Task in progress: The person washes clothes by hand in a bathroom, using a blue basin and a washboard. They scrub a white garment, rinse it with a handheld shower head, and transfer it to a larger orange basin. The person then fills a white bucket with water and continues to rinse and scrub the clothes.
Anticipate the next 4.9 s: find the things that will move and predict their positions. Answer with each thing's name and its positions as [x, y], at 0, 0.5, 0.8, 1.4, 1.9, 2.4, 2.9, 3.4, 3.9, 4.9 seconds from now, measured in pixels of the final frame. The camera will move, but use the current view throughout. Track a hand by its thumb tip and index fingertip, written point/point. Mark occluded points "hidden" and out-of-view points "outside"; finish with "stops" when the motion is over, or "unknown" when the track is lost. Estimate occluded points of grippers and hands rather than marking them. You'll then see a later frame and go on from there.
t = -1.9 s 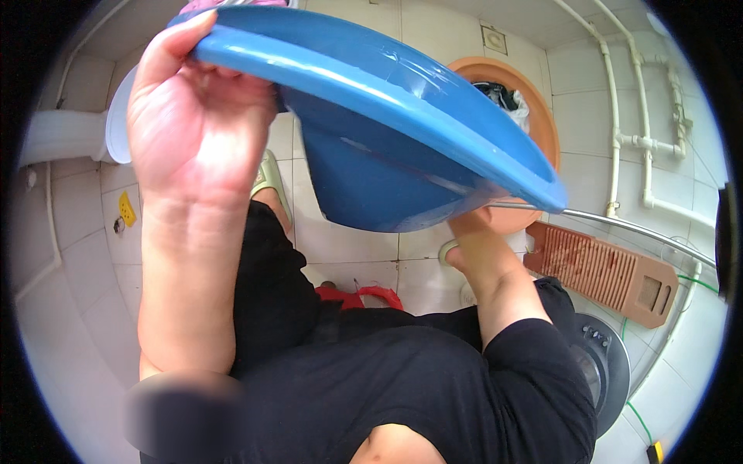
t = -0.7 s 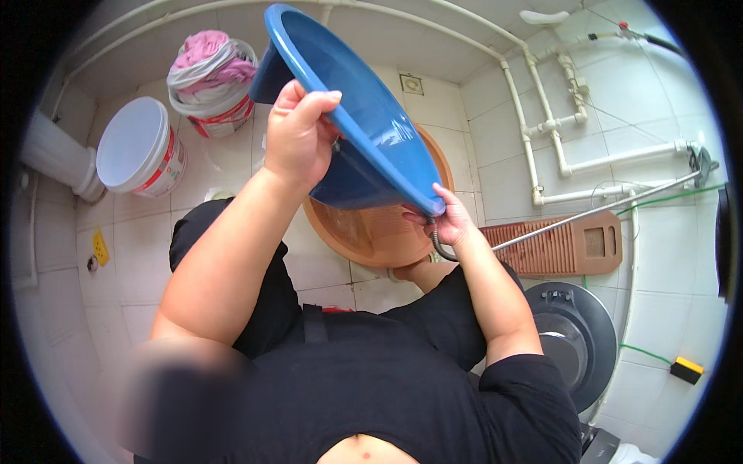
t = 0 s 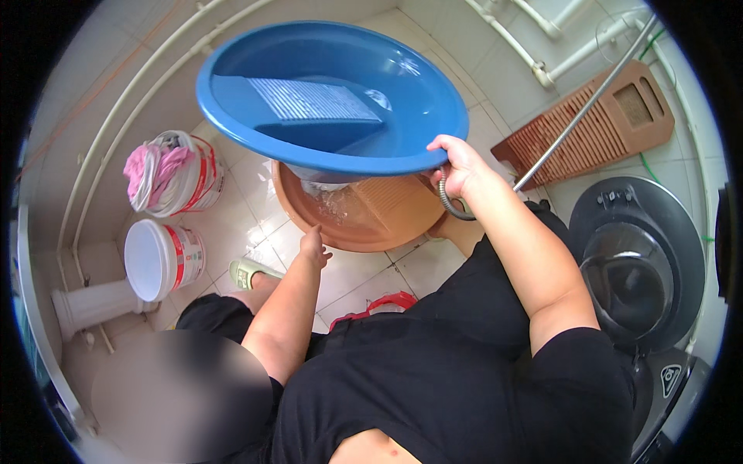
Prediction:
blue plastic basin: [332, 100] [313, 93] [284, 111] [286, 163] [291, 159] [268, 137] [294, 107] [410, 78] [425, 95] [425, 95]
orange plastic basin: [360, 195] [348, 190] [321, 204] [336, 246] [336, 246] [336, 246] [336, 246] [336, 246] [336, 246] [317, 214]
metal shower hose: [448, 202] [418, 176] [395, 176] [410, 185] [476, 128] [489, 130] [529, 135] [539, 134] [524, 112] [448, 97]
left hand: [318, 223]/[315, 231] [284, 214]/[287, 220] [262, 239]/[266, 243] [179, 222]/[209, 215] [217, 225]/[221, 220] [212, 220]/[213, 218] [254, 169]/[251, 167] [400, 102]/[397, 103] [402, 161]/[398, 162] [272, 279]/[272, 279]
right hand: [429, 145]/[431, 148] [395, 123]/[401, 126] [368, 127]/[373, 131] [374, 154]/[378, 154] [476, 124]/[470, 121] [493, 135]/[488, 126] [532, 125]/[528, 114] [543, 117]/[535, 107] [526, 101]/[520, 96] [445, 91]/[443, 82]

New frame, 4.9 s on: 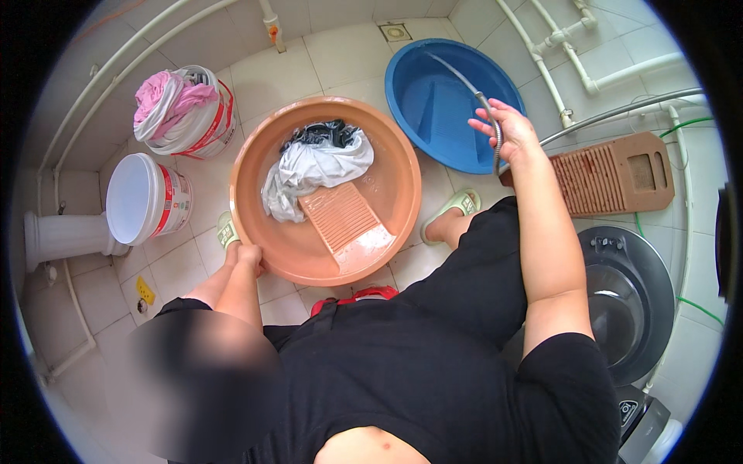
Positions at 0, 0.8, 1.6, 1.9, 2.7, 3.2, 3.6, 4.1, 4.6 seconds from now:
orange plastic basin: [325, 191] [323, 194] [311, 175] stops
metal shower hose: [491, 116] [479, 128] [439, 158] [417, 158] [363, 203] [360, 180] [392, 149] [387, 157] [385, 159]
small grey-white garment: [280, 202] [280, 202] [280, 202] [280, 202] [280, 202] [280, 202] [265, 181] [274, 201] [283, 203]
left hand: [258, 248]/[257, 248] [342, 283]/[359, 254] [297, 262]/[306, 232] [306, 221]/[300, 203] [341, 189]/[352, 193] [336, 161]/[347, 167] [288, 190]/[283, 184] [283, 225]/[283, 222] [284, 218]/[282, 218]
right hand: [492, 110]/[489, 101] [486, 135]/[482, 124] [453, 162]/[442, 154] [426, 162]/[426, 156] [361, 212]/[351, 202] [377, 195]/[367, 175] [412, 161]/[405, 146] [410, 170]/[402, 156] [408, 171]/[399, 157]

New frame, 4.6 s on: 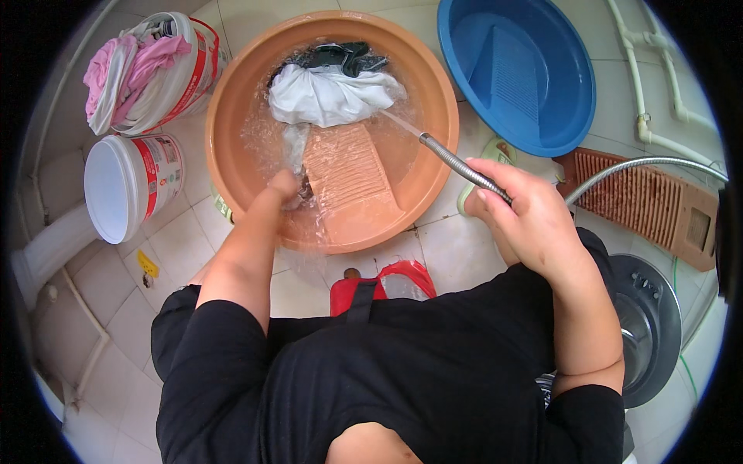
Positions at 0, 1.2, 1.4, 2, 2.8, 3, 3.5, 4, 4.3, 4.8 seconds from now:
metal shower hose: [457, 165] [476, 163] [472, 166] [457, 171] stops
small grey-white garment: [296, 157] [370, 151] [285, 142] [276, 157] [317, 138] [340, 163] [284, 174] [353, 156] [349, 172] [327, 177]
left hand: [296, 174]/[294, 172] [348, 164]/[348, 142] [281, 157]/[271, 146] [290, 181]/[290, 162] [344, 157]/[332, 144] [375, 194]/[383, 171] [287, 184]/[284, 179] [336, 140]/[331, 136] [373, 187]/[362, 181] [355, 167]/[355, 151]
right hand: [489, 196]/[478, 166] [505, 194]/[495, 169] [503, 197]/[492, 172] [489, 199]/[477, 173] [499, 208]/[486, 180] [499, 206]/[484, 177] [493, 210]/[479, 181] [496, 210]/[479, 176] [496, 211]/[482, 184] [502, 213]/[487, 178]

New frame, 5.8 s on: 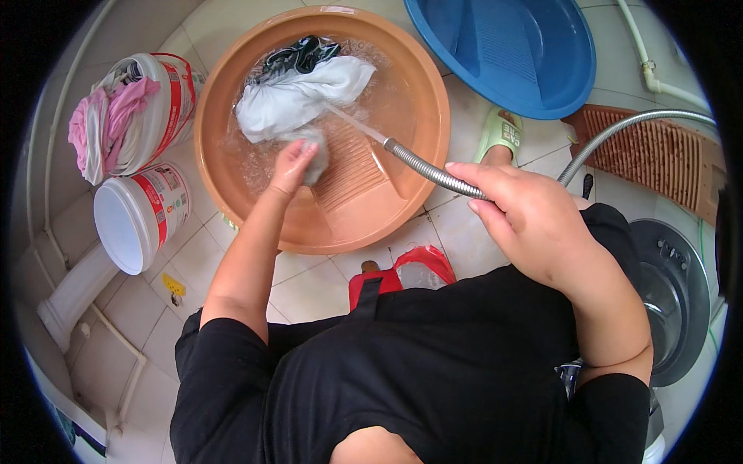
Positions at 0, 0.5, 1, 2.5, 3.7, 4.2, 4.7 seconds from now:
small grey-white garment: [309, 153] [367, 186] [356, 187] [342, 164] [310, 169] [364, 183] [351, 187]
left hand: [311, 148]/[310, 145] [365, 191]/[354, 193] [364, 186]/[356, 183] [340, 167]/[333, 171] [310, 155]/[305, 153] [378, 191]/[373, 184] [371, 187]/[360, 186]

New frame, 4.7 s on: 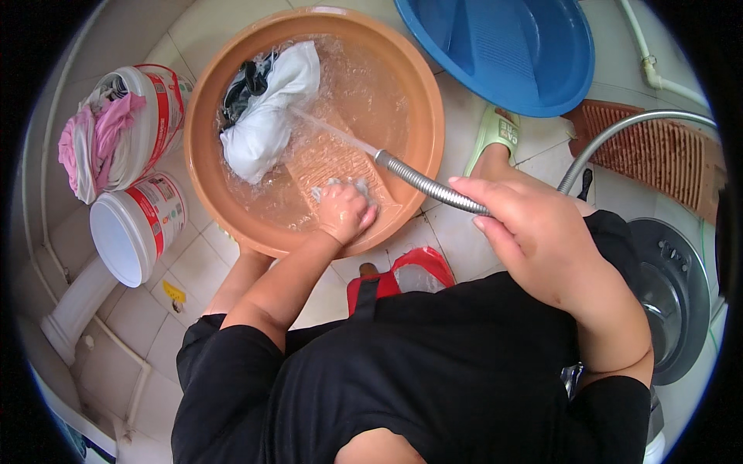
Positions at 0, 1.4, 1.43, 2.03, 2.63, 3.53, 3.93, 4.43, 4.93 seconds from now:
metal shower hose: [424, 183] [420, 192] [420, 190] [425, 191] [428, 196] [425, 196] [429, 196] [436, 199] [382, 213]
small grey-white garment: [346, 191] [321, 137] [311, 150] [359, 180] [284, 178] [351, 183] [350, 165] [312, 125] [259, 144]
left hand: [366, 191]/[355, 190] [339, 149]/[326, 142] [349, 155]/[336, 146] [370, 191]/[359, 186] [287, 178]/[271, 171] [364, 194]/[349, 195] [370, 188]/[363, 161] [287, 119]/[312, 109] [235, 136]/[249, 120]
right hand: [494, 221]/[470, 188] [486, 228]/[462, 193] [489, 228]/[464, 191] [487, 227]/[469, 190] [486, 228]/[468, 196] [491, 231]/[467, 196] [497, 231]/[471, 196] [490, 226]/[472, 204] [446, 228]/[415, 196]

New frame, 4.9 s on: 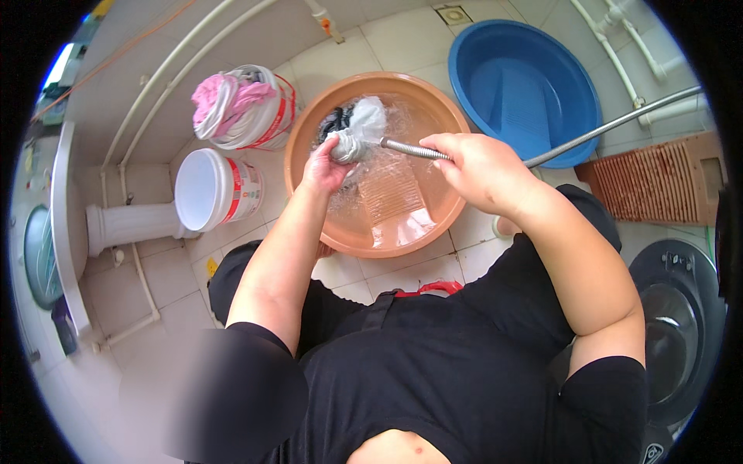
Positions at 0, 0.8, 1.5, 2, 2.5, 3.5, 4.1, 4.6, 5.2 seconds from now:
metal shower hose: [412, 150] [409, 132] [383, 121] [381, 143] [377, 162] [378, 152] [380, 141] [397, 133] [377, 95]
small grey-white garment: [347, 147] [360, 136] [344, 135] [356, 139] [355, 153] [349, 155] [338, 133] [362, 134] [392, 133]
left hand: [335, 135]/[345, 131] [321, 123]/[339, 119] [337, 119]/[342, 115] [339, 125]/[348, 125] [343, 131]/[342, 147] [345, 135]/[337, 122] [317, 113]/[310, 87] [341, 126]/[340, 84] [393, 157]/[371, 105]
right hand: [444, 160]/[430, 148] [392, 149]/[393, 143] [380, 141]/[388, 135] [401, 159]/[399, 159] [400, 174]/[395, 176] [402, 166]/[398, 167] [409, 156]/[399, 159] [402, 157]/[405, 146] [399, 115]/[399, 115]

